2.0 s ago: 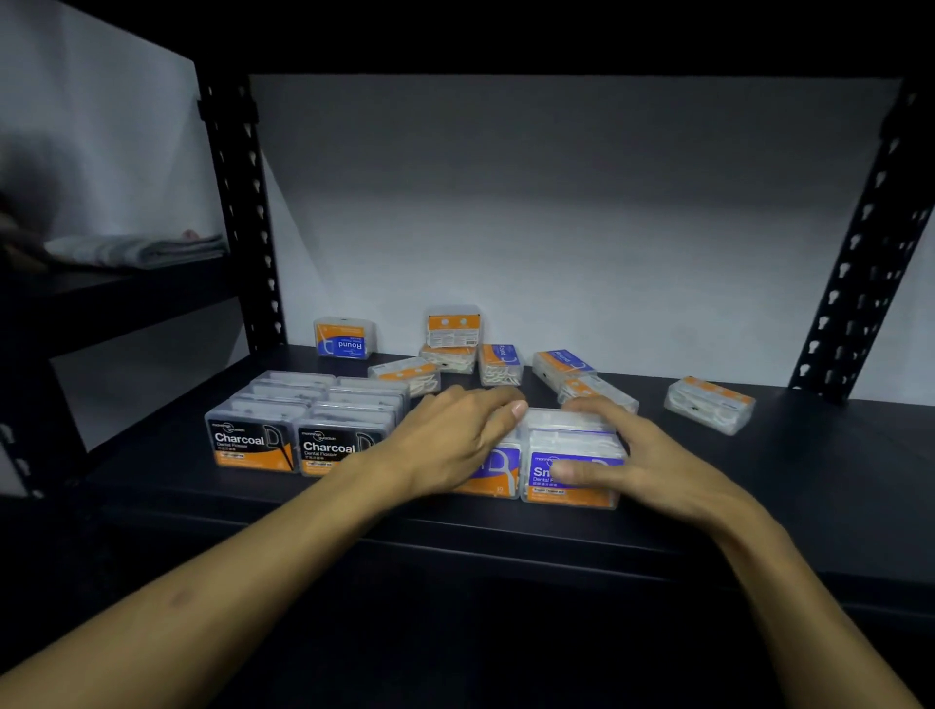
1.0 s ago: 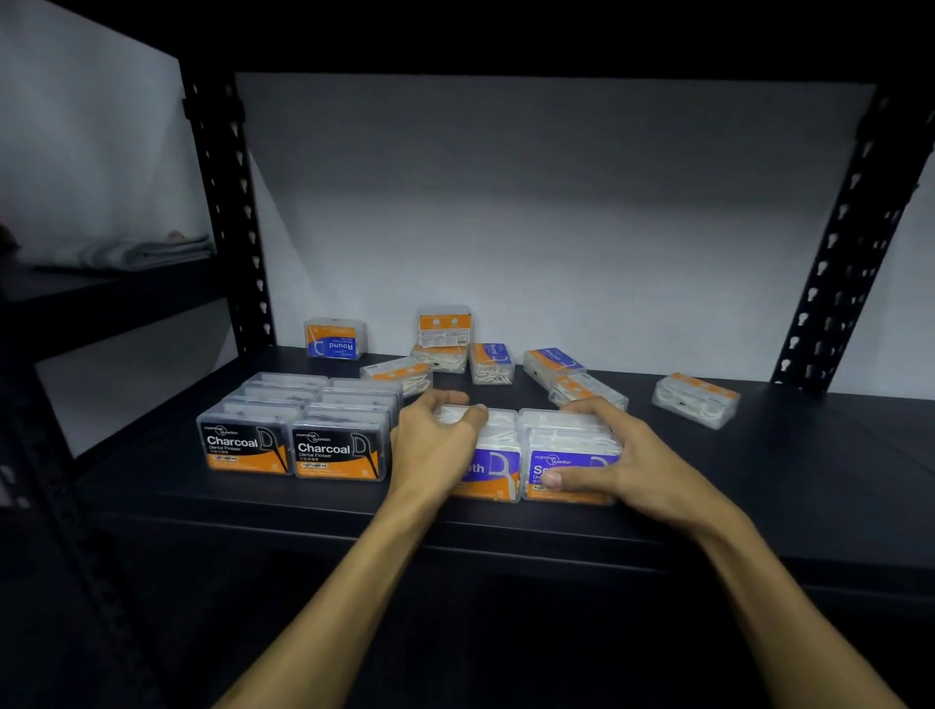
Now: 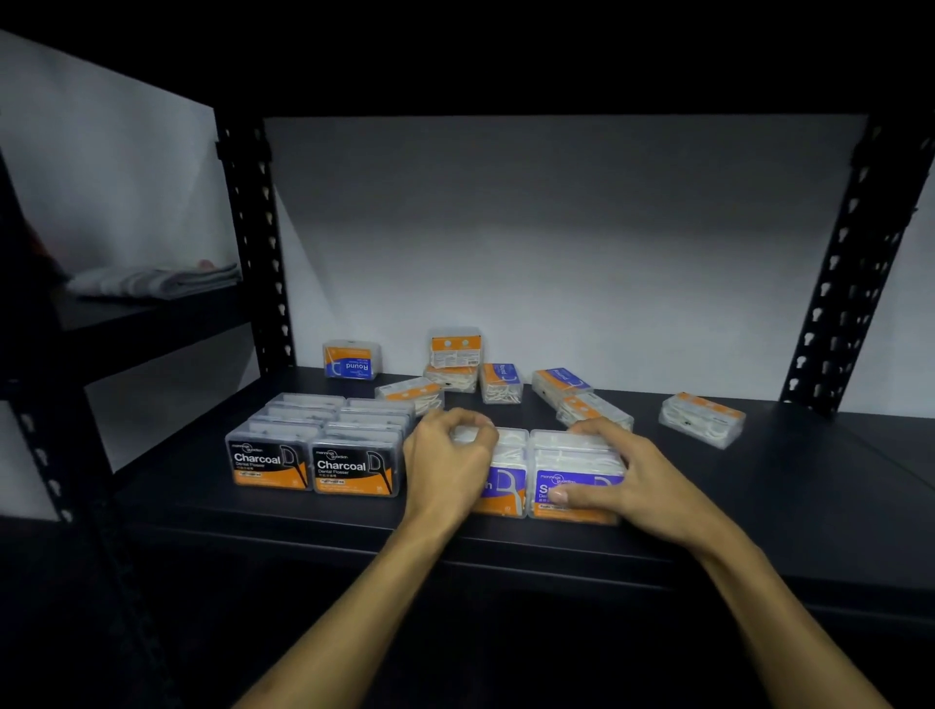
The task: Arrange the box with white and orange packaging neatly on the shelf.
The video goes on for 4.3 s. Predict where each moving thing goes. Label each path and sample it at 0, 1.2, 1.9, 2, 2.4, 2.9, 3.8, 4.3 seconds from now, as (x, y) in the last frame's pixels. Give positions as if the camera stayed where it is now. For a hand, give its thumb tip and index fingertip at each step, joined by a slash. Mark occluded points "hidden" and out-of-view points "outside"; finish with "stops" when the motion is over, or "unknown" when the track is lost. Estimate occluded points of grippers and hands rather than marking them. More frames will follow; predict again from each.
purple and orange Smooth floss box: (595, 411) (595, 411) (595, 411) (595, 411) (595, 411) (595, 411) (615, 410) (607, 395)
blue and orange Round floss box: (411, 395) (413, 397) (396, 384) (392, 388) (390, 391) (393, 389) (376, 379) (376, 379)
blue and orange Round floss box: (456, 348) (456, 348) (453, 368) (453, 373) (457, 394) (473, 416) (461, 417) (455, 418)
left hand: (484, 421)/(492, 422) (424, 407)/(420, 375) (380, 377)/(402, 377) (371, 370)/(397, 375) (368, 365)/(398, 363) (400, 386)/(411, 358) (627, 445)/(617, 409) (608, 409)/(635, 391)
right hand: (559, 499)/(562, 438) (468, 355)/(456, 315) (454, 391)/(457, 361) (453, 398)/(454, 359) (456, 415)/(449, 369) (466, 404)/(464, 380) (693, 443)/(704, 407) (724, 388)/(719, 407)

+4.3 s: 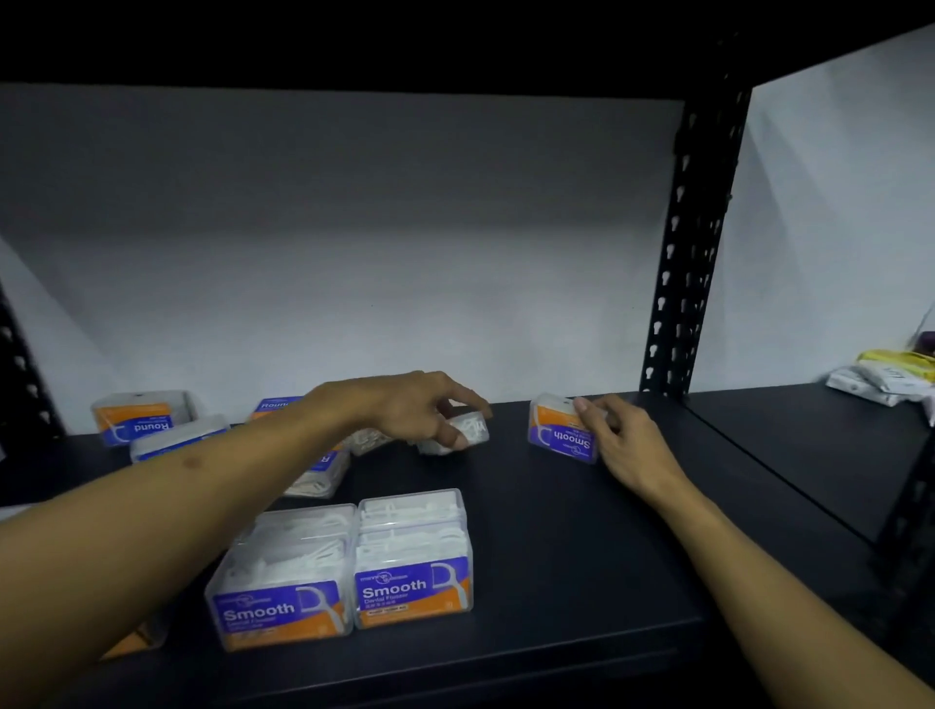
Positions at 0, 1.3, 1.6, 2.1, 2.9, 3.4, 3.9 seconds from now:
purple and orange Smooth floss box: (454, 433) (334, 463) (298, 464) (307, 470) (295, 489) (277, 504) (280, 508)
purple and orange Smooth floss box: (565, 428) (498, 471) (495, 473) (501, 470) (496, 466) (479, 484) (398, 497)
left hand: (461, 444)/(491, 416) (365, 453)/(374, 390) (329, 449)/(337, 398) (328, 461)/(335, 415) (313, 481)/(325, 437) (293, 505)/(309, 467) (299, 475)/(324, 465)
right hand: (580, 400)/(579, 419) (506, 469)/(512, 435) (506, 473)/(511, 438) (507, 471)/(513, 425) (506, 455)/(502, 430) (494, 495)/(486, 451) (440, 441)/(407, 487)

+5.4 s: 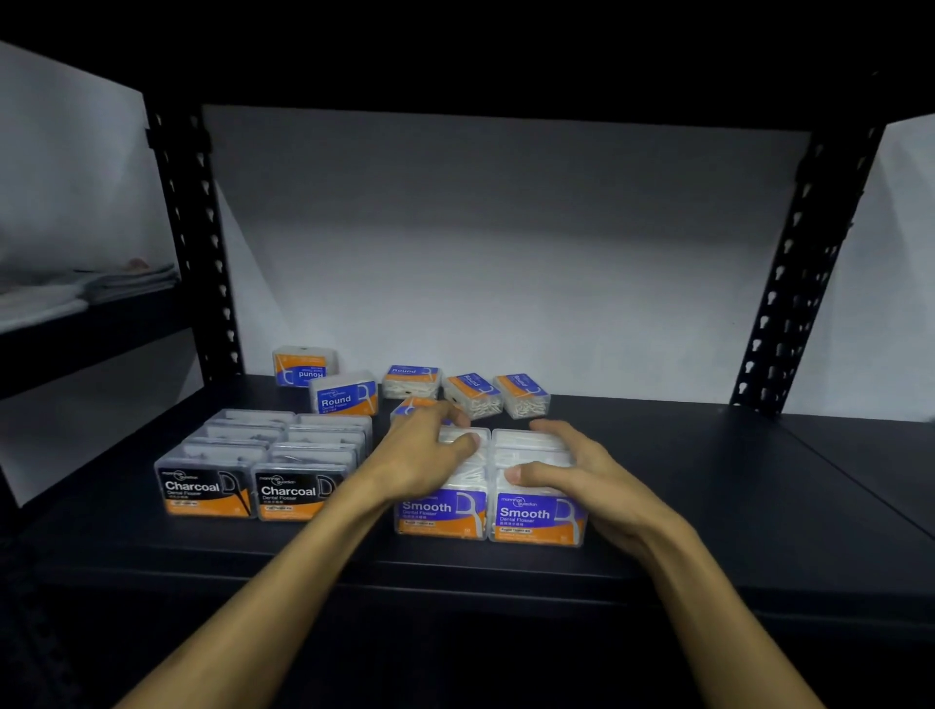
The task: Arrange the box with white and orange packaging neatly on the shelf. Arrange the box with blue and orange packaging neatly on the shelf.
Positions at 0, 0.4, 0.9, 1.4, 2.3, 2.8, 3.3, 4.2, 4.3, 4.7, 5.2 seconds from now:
blue and orange Round floss box: (345, 396) (345, 396) (345, 396) (345, 396) (345, 396) (345, 396) (342, 391) (505, 327) (544, 350) (690, 482) (682, 509)
blue and orange Round floss box: (416, 411) (416, 411) (416, 411) (416, 411) (416, 411) (416, 411) (412, 403) (680, 413) (722, 453) (794, 539) (796, 525)
left hand: (473, 431)/(467, 418) (478, 432)/(468, 417) (477, 436)/(469, 419) (477, 435)/(470, 417) (449, 378)/(445, 380) (347, 377)/(348, 358) (353, 403)/(355, 369) (504, 321)/(512, 287) (544, 341)/(553, 305) (695, 479)/(703, 434) (687, 518)/(697, 464)
right hand: (509, 477)/(523, 428) (504, 474)/(528, 428) (500, 473)/(530, 421) (503, 466)/(529, 418) (510, 402)/(556, 357) (432, 404)/(435, 389) (410, 426)/(414, 383) (680, 389)/(681, 398) (724, 428)/(721, 430) (759, 542)/(798, 520) (781, 518)/(774, 467)

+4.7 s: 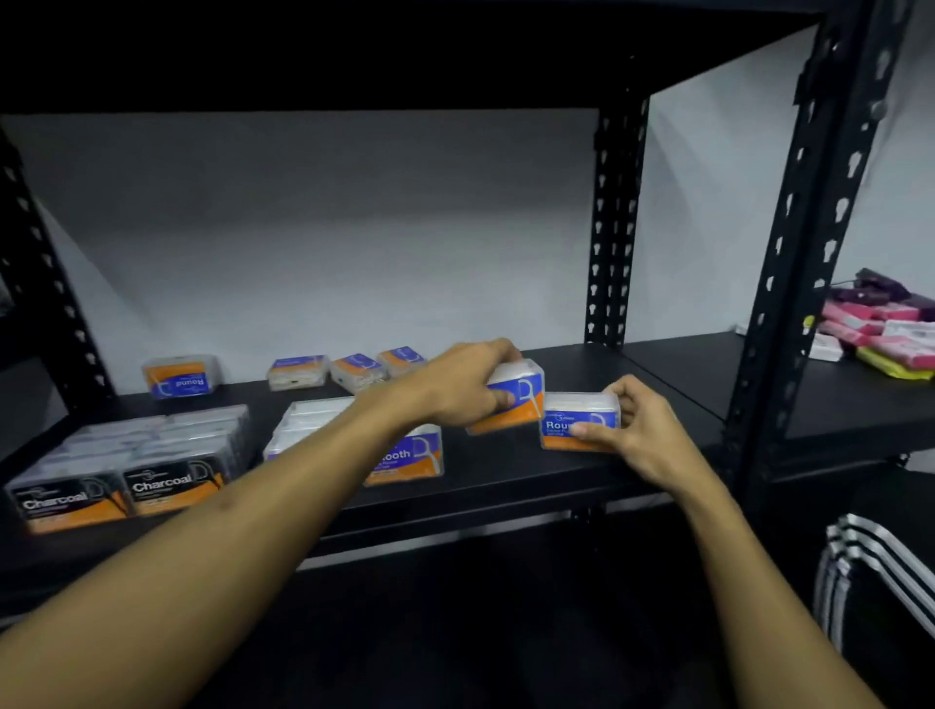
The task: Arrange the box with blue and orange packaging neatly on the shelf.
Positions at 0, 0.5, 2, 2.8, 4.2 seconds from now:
blue and orange Round floss box: (505, 396) (517, 423) (521, 436) (513, 438) (509, 438)
left hand: (512, 394)/(519, 359) (522, 429)/(529, 387) (562, 424)/(539, 407) (566, 412)/(537, 388) (274, 357)/(275, 349)
right hand: (572, 434)/(600, 413) (592, 415)/(587, 378) (580, 428)/(579, 386) (579, 418)/(584, 368) (412, 361)/(419, 341)

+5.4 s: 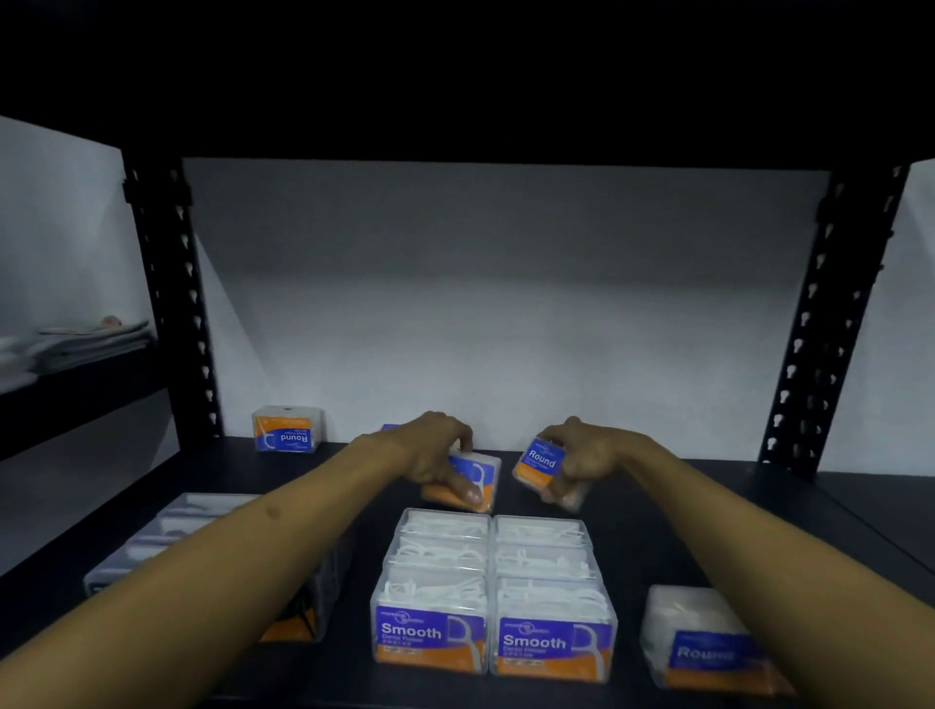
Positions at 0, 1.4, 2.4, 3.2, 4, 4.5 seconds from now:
blue and orange Round floss box: (709, 645) (709, 645) (709, 645) (703, 645) (700, 639) (692, 634)
blue and orange Round floss box: (808, 643) (808, 643) (808, 643) (808, 643) (851, 658) (847, 659)
blue and orange Round floss box: (463, 479) (656, 542) (673, 565) (696, 570) stops
blue and orange Round floss box: (551, 472) (804, 549) (805, 553) (803, 561) (827, 595) (824, 595)
left hand: (480, 501)/(466, 456) (671, 552)/(658, 515) (766, 556)/(733, 542) (801, 644)/(736, 572) (808, 653)/(731, 576) (795, 682)/(724, 567)
right hand: (544, 494)/(540, 438) (809, 557)/(762, 498) (805, 529)/(783, 530) (804, 540)/(779, 535) (826, 592)/(763, 533) (833, 704)/(789, 576)

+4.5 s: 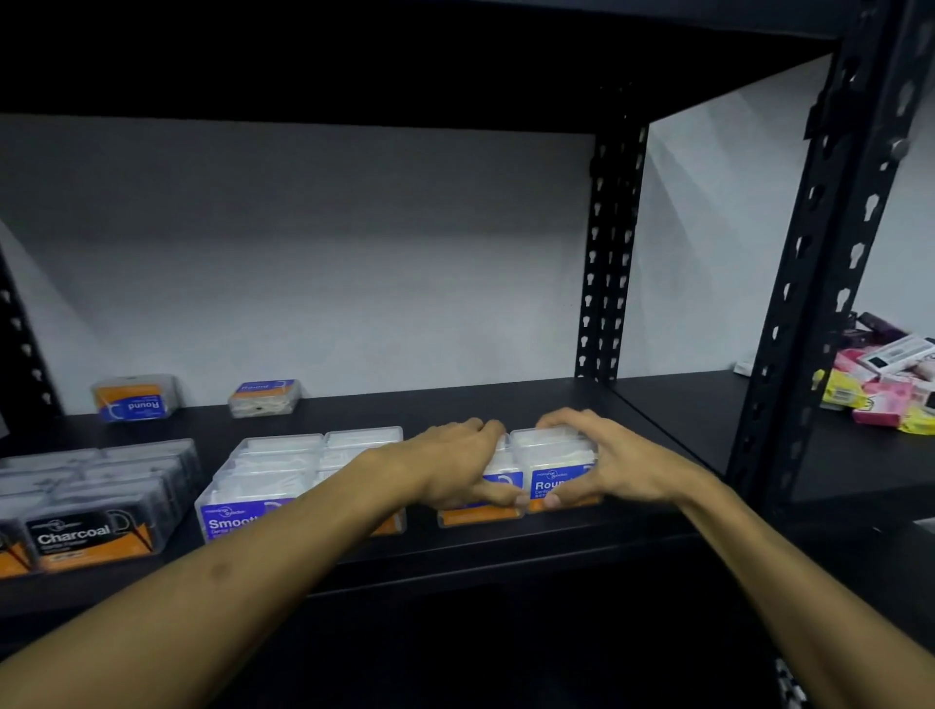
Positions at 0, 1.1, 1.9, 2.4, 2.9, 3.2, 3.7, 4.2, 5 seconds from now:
blue and orange Round floss box: (549, 440) (548, 440) (547, 436) (529, 442) stops
blue and orange Round floss box: (136, 398) (136, 398) (136, 398) (136, 398) (136, 398) (136, 398) (130, 399) (138, 420) (315, 342)
blue and orange Round floss box: (264, 398) (264, 398) (264, 398) (264, 398) (264, 398) (264, 398) (264, 404) (295, 406) (445, 410)
left hand: (528, 500)/(503, 441) (537, 495)/(510, 432) (533, 499)/(501, 436) (427, 388)/(409, 340) (137, 387)/(140, 364) (99, 399)/(117, 370) (134, 400)/(132, 378) (142, 418)/(181, 374) (320, 329)/(323, 308)
right hand: (548, 507)/(536, 435) (543, 505)/(530, 434) (545, 508)/(544, 434) (489, 405)/(499, 353) (299, 391)/(307, 369) (270, 394)/(276, 367) (256, 403)/(277, 388) (293, 432)/(299, 389) (437, 425)/(435, 391)

